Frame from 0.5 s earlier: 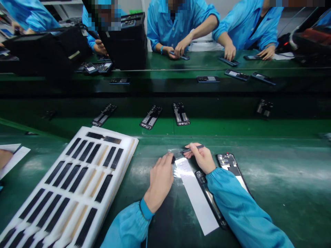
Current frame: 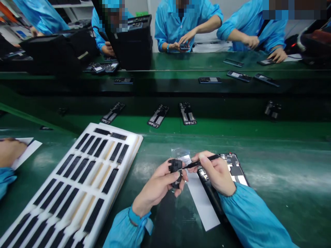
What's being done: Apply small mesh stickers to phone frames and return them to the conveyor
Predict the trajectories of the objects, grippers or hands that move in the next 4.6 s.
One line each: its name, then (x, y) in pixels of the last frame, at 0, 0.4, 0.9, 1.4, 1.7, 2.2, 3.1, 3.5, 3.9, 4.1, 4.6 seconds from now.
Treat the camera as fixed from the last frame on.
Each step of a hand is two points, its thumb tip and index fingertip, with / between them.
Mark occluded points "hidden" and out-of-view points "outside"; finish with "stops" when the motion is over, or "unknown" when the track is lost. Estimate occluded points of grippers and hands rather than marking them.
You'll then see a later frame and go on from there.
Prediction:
black tweezers: (202, 161) (204, 163) (202, 161) (199, 162) (198, 160) (198, 157) (195, 154) (202, 153) (219, 166) (219, 166) (222, 172)
small black plastic phone component: (176, 170) (178, 172) (178, 170) hidden hidden hidden hidden hidden (181, 185) (187, 190) (198, 204)
left hand: (182, 174)/(184, 167) (182, 173)/(186, 169) (171, 176)/(178, 161) (169, 182)/(182, 166) (170, 182)/(182, 166) (172, 182)/(182, 166) (171, 182)/(182, 166) (173, 182)/(184, 167) (186, 186)/(187, 183) (193, 191)/(194, 194) (203, 208)/(204, 196)
right hand: (199, 156)/(192, 162) (200, 158)/(191, 164) (203, 156)/(197, 160) (198, 160)/(192, 162) (196, 159)/(191, 162) (196, 156)/(191, 160) (191, 153)/(189, 160) (201, 150)/(192, 155) (218, 163)/(209, 172) (217, 162)/(208, 169) (219, 171)/(210, 171)

